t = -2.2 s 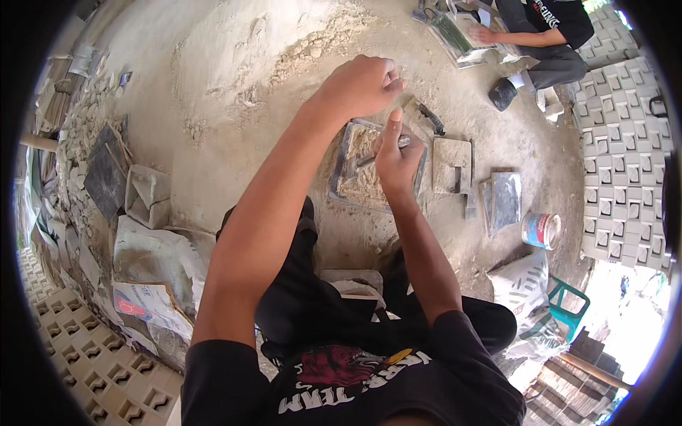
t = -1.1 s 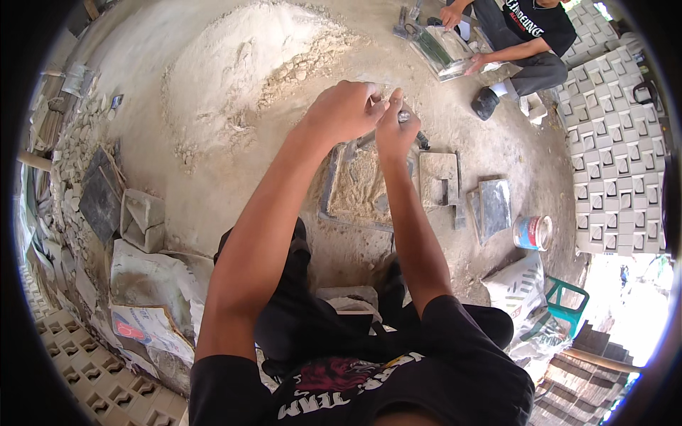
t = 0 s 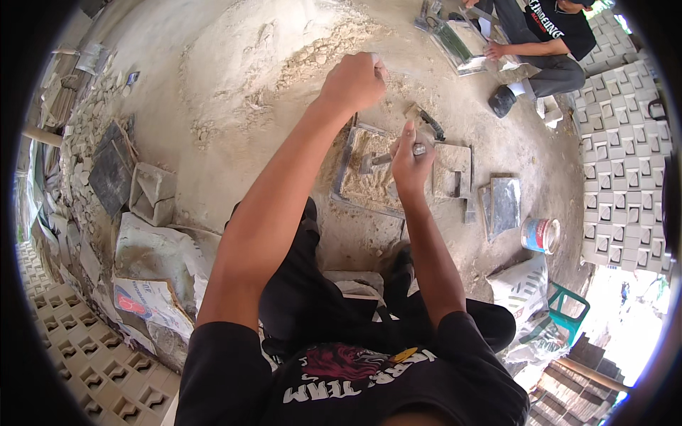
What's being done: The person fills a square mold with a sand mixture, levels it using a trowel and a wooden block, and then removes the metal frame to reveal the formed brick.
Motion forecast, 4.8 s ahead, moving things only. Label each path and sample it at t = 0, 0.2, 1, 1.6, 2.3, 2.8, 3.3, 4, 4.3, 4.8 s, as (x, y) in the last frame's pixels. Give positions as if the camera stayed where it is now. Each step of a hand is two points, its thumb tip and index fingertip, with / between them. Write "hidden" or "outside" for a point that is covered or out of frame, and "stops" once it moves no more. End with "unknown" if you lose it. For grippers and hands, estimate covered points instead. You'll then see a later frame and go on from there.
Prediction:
long-handled metal tamper: (386, 159) (387, 163) (392, 160) (400, 168) (404, 173) (415, 177) (411, 185) (410, 188) (410, 174) (427, 160)
left hand: (376, 80)/(379, 79) (379, 80)/(382, 80) (395, 81)/(382, 77) (396, 84)/(379, 82) (398, 85)/(380, 85) (399, 85)/(382, 87) (426, 111)/(411, 107) (425, 113)/(410, 109) (422, 108)/(409, 104) (421, 109)/(407, 106)
right hand: (410, 125)/(399, 150) (416, 129)/(403, 154) (405, 133)/(404, 150) (419, 146)/(417, 166) (432, 151)/(424, 166) (453, 141)/(436, 166) (436, 159)/(421, 183) (437, 160)/(422, 183) (442, 142)/(425, 163) (465, 131)/(449, 149)

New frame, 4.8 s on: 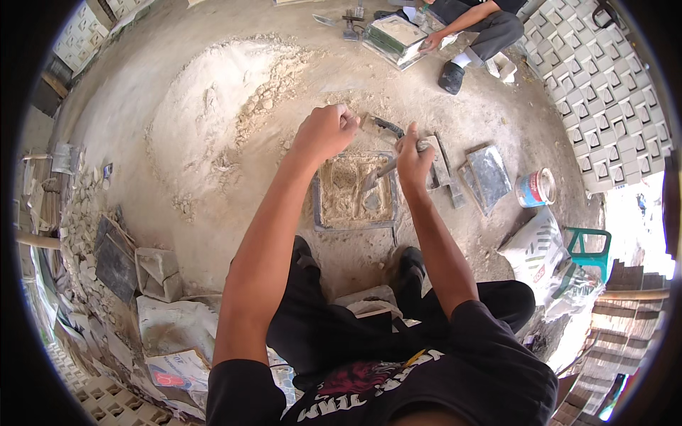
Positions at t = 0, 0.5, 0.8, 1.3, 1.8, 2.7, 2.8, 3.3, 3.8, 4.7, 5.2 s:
long-handled metal tamper: (387, 167) (386, 151) (365, 141) (356, 142) (371, 144) (413, 135) (426, 145) (417, 172) (410, 176) (411, 198) (411, 198)
left hand: (361, 123)/(349, 124) (366, 126)/(352, 126) (350, 125)/(338, 124) (328, 123)/(318, 123) (349, 121)/(339, 122) (338, 161)/(329, 145) (336, 179)/(323, 160) (349, 190)/(328, 170) (382, 193)/(377, 168) (339, 174)/(328, 155) (330, 162)/(317, 147)
right hand: (413, 125)/(404, 149) (397, 115)/(401, 132) (367, 110)/(369, 118) (348, 122)/(358, 133) (371, 128)/(382, 139) (439, 85)/(430, 110) (434, 95)/(429, 121) (411, 153)/(419, 158) (404, 158)/(410, 157) (412, 169)/(417, 159) (430, 164)/(437, 164)

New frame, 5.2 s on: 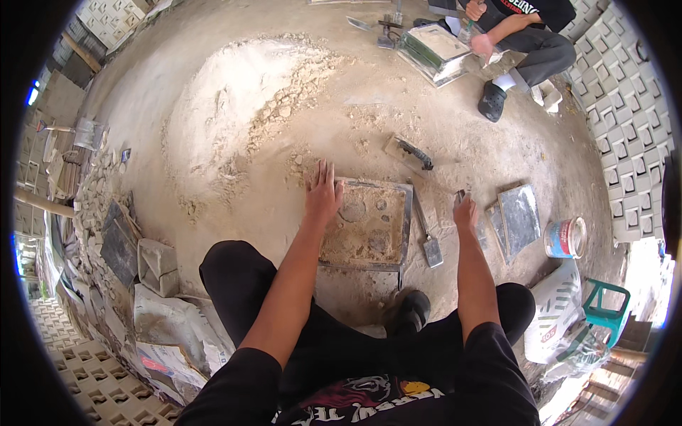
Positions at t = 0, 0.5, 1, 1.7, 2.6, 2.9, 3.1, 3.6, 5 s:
large square trowel with handle: (452, 194) (458, 154) (336, 129) (288, 132) (399, 193) (407, 214) (407, 206) (499, 260) (504, 250)
left hand: (342, 186)/(330, 167) (332, 163)/(318, 158) (327, 172)/(315, 165) (330, 171)/(314, 161) (322, 191)/(318, 184) (346, 209)/(334, 190) (357, 215)/(336, 193) (377, 204)/(360, 177) (401, 215)/(395, 187)
right hand: (456, 198)/(464, 199) (456, 144)/(471, 148) (334, 126)/(346, 130) (280, 128)/(294, 129) (404, 200)/(418, 192) (394, 222)/(402, 214) (396, 212)/(401, 211) (491, 249)/(504, 245) (499, 236)/(514, 232)

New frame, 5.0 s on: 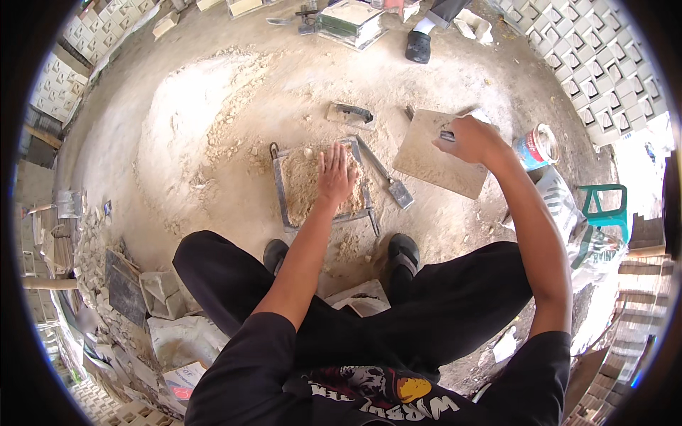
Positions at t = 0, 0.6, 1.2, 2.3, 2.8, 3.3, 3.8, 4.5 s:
large square trowel with handle: (445, 152) (441, 150) (441, 149) (443, 158) (426, 153) (334, 115) (260, 107) (272, 108)
left hand: (354, 167)/(341, 144) (328, 160)/(319, 141) (299, 169)/(298, 161) (363, 171)/(341, 146) (348, 158)/(339, 137) (280, 151)/(269, 155) (282, 157)/(273, 158) (280, 158)/(275, 159)
right hand: (439, 144)/(457, 138) (437, 141)/(455, 137) (436, 141)/(457, 138) (437, 151)/(454, 144) (424, 146)/(440, 144) (330, 106)/(345, 105) (249, 103)/(255, 104) (269, 105)/(281, 101)

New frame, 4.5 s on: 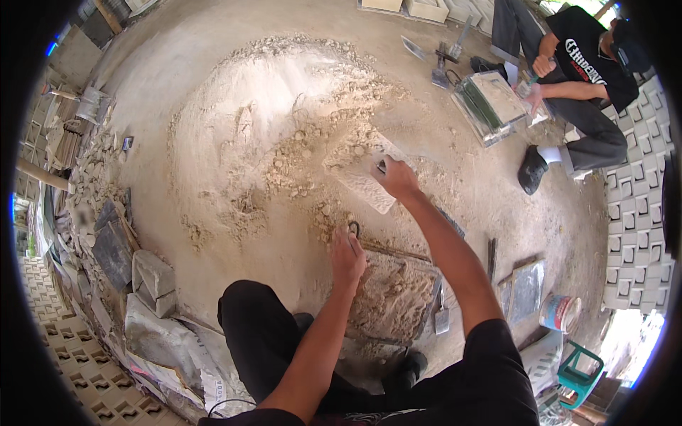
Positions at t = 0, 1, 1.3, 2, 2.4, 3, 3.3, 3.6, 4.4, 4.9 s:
large square trowel with handle: (369, 169) (419, 305) (473, 329) (496, 348) (504, 329) (489, 327) (498, 333) stops
left hand: (351, 236)/(343, 228) (368, 276)/(350, 255) (376, 277)/(359, 252) (427, 271)/(425, 244) (422, 298)/(429, 276) (398, 295)/(396, 268) (406, 310)/(406, 284) (424, 309)/(426, 281) (382, 272)/(379, 246) (370, 267)/(372, 251)
right hand: (369, 167)/(381, 165) (412, 307)/(413, 303) (475, 325)/(483, 321) (508, 345)/(514, 340) (510, 326)/(517, 321) (492, 328)/(497, 317) (504, 331)/(512, 321) (509, 326)/(517, 319) stops

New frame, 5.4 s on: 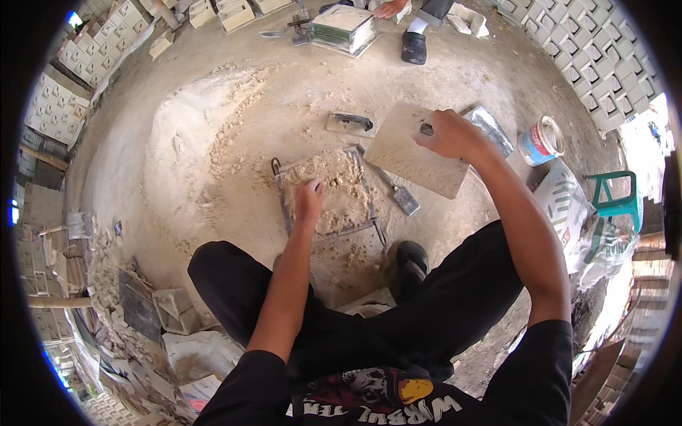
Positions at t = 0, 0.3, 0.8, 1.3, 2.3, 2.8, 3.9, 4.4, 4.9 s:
large square trowel with handle: (420, 149) (421, 156) (429, 160) (437, 165) (433, 156) (431, 158) stops
left hand: (322, 182)/(320, 178) (324, 175)/(321, 173) (371, 192)/(353, 169) (373, 204)/(363, 179) (347, 187)/(345, 178) (345, 183)/(341, 179) (349, 181)/(343, 184) (361, 193)/(355, 184) (356, 192)/(351, 182)
right hand: (419, 139)/(435, 133) (420, 144)/(435, 137) (427, 149)/(442, 142) (434, 157)/(450, 150) (431, 150)/(446, 142) (428, 152)/(443, 147) stops

